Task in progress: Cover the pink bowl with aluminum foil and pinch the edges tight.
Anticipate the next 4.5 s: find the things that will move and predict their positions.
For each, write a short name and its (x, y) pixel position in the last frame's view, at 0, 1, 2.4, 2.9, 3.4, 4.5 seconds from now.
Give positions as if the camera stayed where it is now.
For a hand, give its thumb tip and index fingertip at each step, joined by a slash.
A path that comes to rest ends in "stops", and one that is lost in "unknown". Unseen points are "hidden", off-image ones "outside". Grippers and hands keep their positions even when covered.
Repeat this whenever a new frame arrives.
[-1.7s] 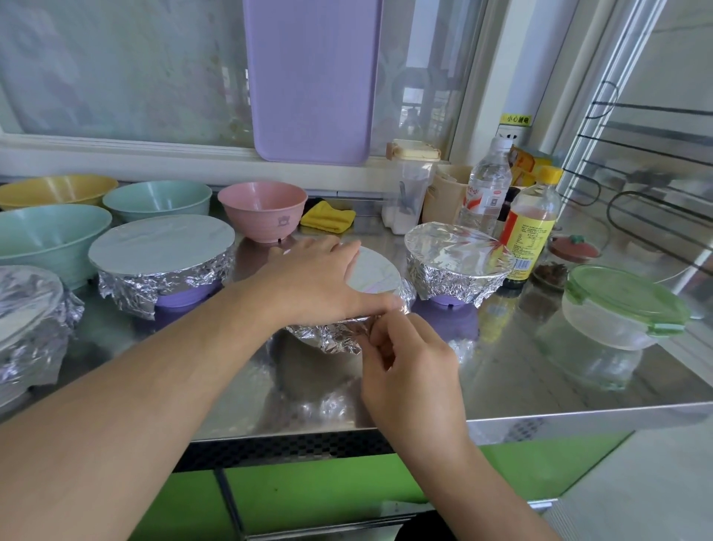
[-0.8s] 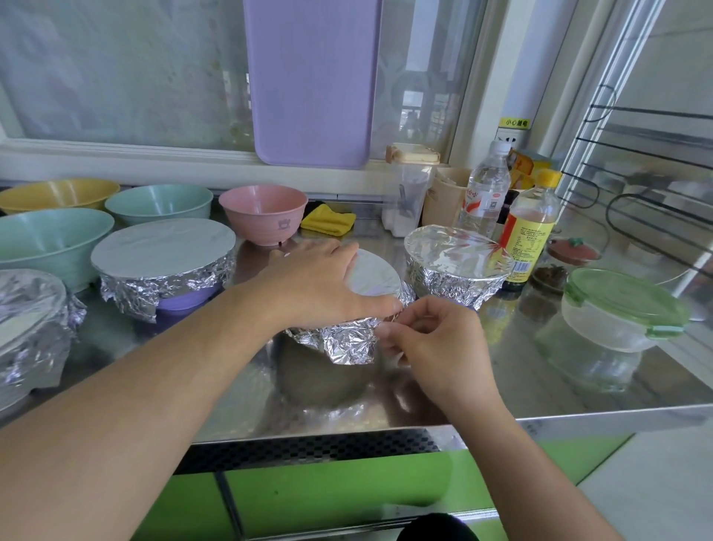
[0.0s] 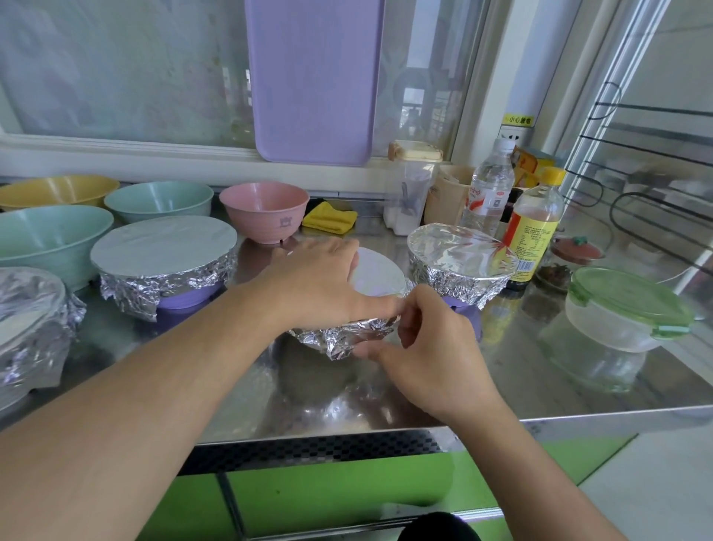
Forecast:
foil-covered small white bowl: (340, 298) (334, 311) (332, 312) (330, 304) (325, 304) (318, 310)
left hand: (406, 305)/(358, 252) (400, 344)/(360, 237) (389, 351)/(362, 244) (345, 334)/(344, 284) (314, 344)/(328, 298) (284, 336)/(270, 271)
right hand: (357, 344)/(407, 330) (396, 344)/(401, 322) (422, 320)/(385, 291) (373, 336)/(368, 330) (368, 334)/(364, 331) (381, 285)/(399, 306)

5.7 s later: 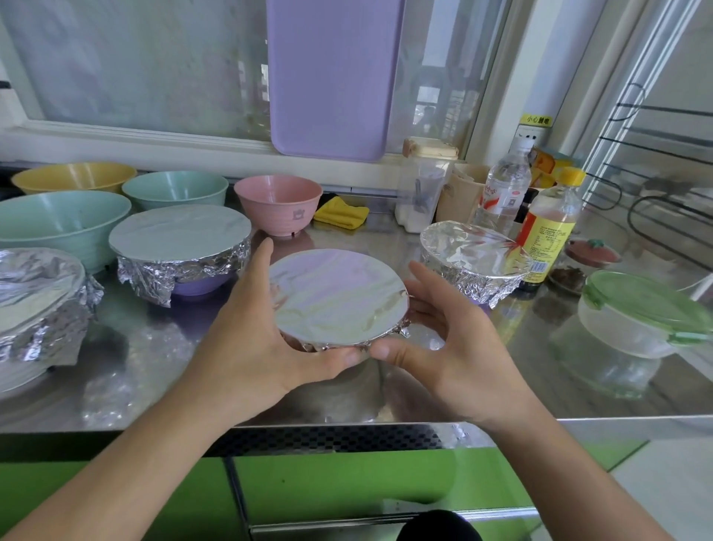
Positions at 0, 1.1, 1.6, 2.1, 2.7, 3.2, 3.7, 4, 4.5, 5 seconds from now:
left hand: (366, 367)/(276, 230) (368, 360)/(287, 223) (362, 371)/(288, 217) (350, 380)/(284, 230) (368, 373)/(264, 224) (340, 383)/(272, 237) (380, 387)/(267, 230) (378, 377)/(272, 232) (346, 378)/(267, 232) (362, 382)/(273, 226)
right hand: (367, 355)/(397, 269) (384, 349)/(384, 276) (375, 354)/(389, 291) (368, 357)/(404, 246) (358, 358)/(396, 254) (372, 362)/(405, 261) (376, 349)/(409, 261) (371, 354)/(406, 265) (372, 353)/(403, 264) (344, 368)/(395, 260)

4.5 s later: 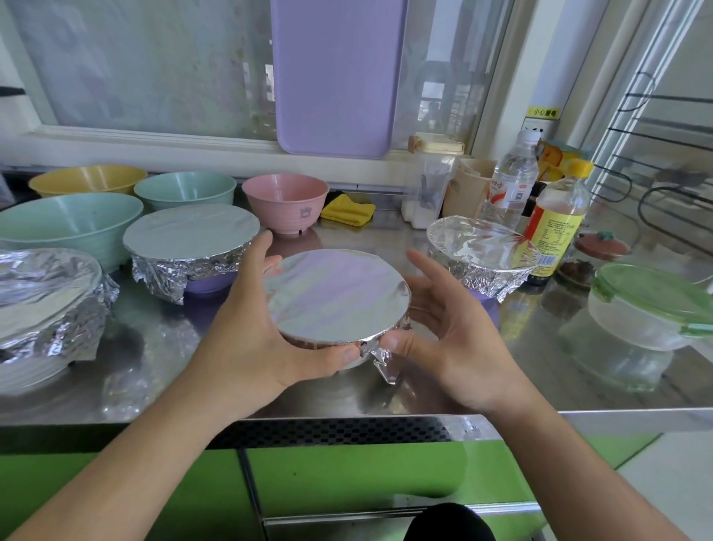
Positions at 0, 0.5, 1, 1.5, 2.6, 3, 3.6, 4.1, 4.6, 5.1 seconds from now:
left hand: (356, 369)/(276, 228) (372, 374)/(282, 222) (369, 371)/(282, 221) (360, 375)/(299, 226) (361, 368)/(270, 234) (354, 362)/(269, 238) (404, 325)/(349, 256) (405, 319)/(345, 252) (403, 321)/(340, 243) (403, 322)/(340, 242)
right hand: (380, 346)/(411, 258) (354, 361)/(403, 255) (349, 367)/(404, 257) (366, 357)/(406, 265) (387, 347)/(387, 314) (402, 336)/(400, 337) (365, 367)/(379, 366) (381, 380)/(399, 382) (375, 382)/(391, 374) (359, 351)/(399, 339)

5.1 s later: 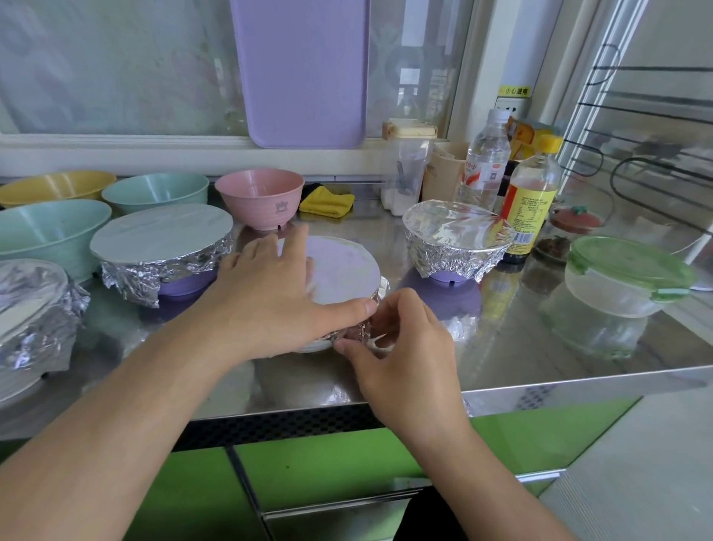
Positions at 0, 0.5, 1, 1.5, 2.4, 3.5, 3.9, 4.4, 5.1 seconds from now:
left hand: (376, 308)/(312, 232) (374, 306)/(311, 229) (371, 300)/(307, 241) (372, 317)/(314, 242) (374, 342)/(306, 233) (371, 345)/(314, 224) (363, 350)/(314, 224) stops
right hand: (337, 340)/(375, 325) (361, 344)/(377, 354) (351, 366)/(355, 365) (327, 348)/(381, 314) (395, 314)/(370, 272) (386, 324)/(379, 327) (394, 332)/(393, 338) (375, 333)/(400, 315) (365, 335)/(384, 329)

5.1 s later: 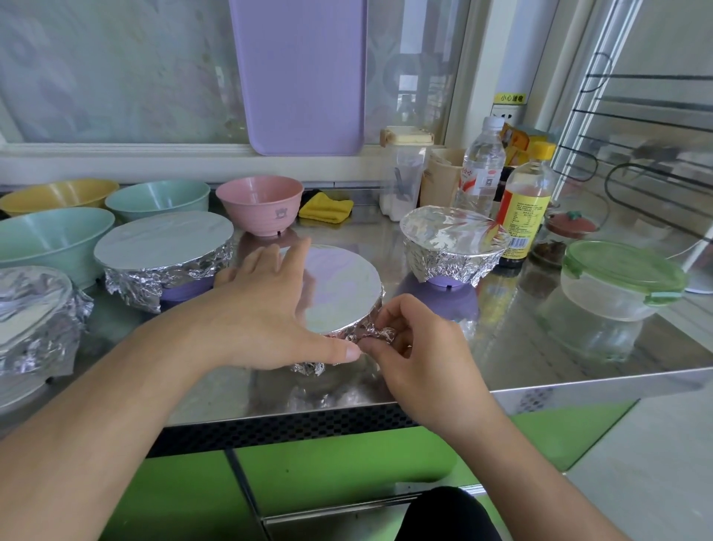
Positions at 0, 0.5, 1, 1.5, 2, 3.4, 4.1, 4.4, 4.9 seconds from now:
left hand: (363, 354)/(317, 237) (362, 354)/(314, 237) (356, 362)/(314, 233) (346, 352)/(316, 237) stops
right hand: (362, 339)/(381, 333) (379, 338)/(378, 337) (353, 338)/(395, 308) (383, 358)/(353, 285) (361, 348)/(363, 281) (377, 346)/(369, 347) (349, 340)/(377, 342) (345, 341)/(357, 354) (343, 352)/(375, 347)

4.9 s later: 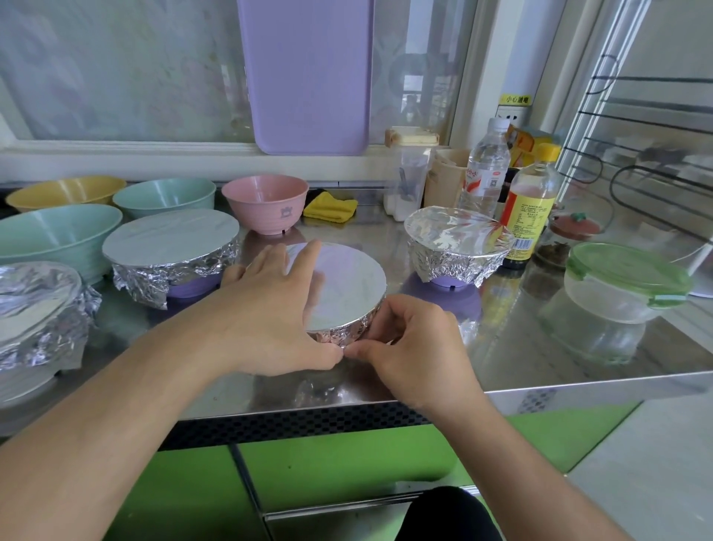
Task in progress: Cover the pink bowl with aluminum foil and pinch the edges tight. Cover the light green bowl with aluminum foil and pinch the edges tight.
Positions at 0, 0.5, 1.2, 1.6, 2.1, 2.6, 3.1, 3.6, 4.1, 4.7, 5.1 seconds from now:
foil-covered small white bowl: (317, 299) (335, 302) (320, 285) (324, 284) (328, 275) (338, 231) (370, 207) stops
pink bowl: (265, 203) (265, 203) (265, 203) (265, 203) (265, 203) (265, 203) (265, 203) (265, 203) (262, 195) (341, 240) (348, 285)
left hand: (348, 351)/(321, 233) (328, 368)/(306, 227) (304, 348)/(268, 259) (363, 324)/(286, 254) (344, 309)/(302, 258) (317, 229)/(314, 216) (344, 200)/(346, 187) (294, 221)/(302, 229) (272, 211)/(280, 212) (259, 203)/(271, 208) (276, 271)/(293, 264)
right hand: (347, 350)/(379, 345) (396, 306)/(388, 257) (391, 328)/(388, 256) (365, 333)/(351, 265) (359, 302)/(367, 247) (345, 240)/(356, 211) (355, 214)/(397, 209) (312, 219)/(314, 221) (283, 205)/(276, 210) (379, 248)/(364, 240) (389, 286)/(380, 289)

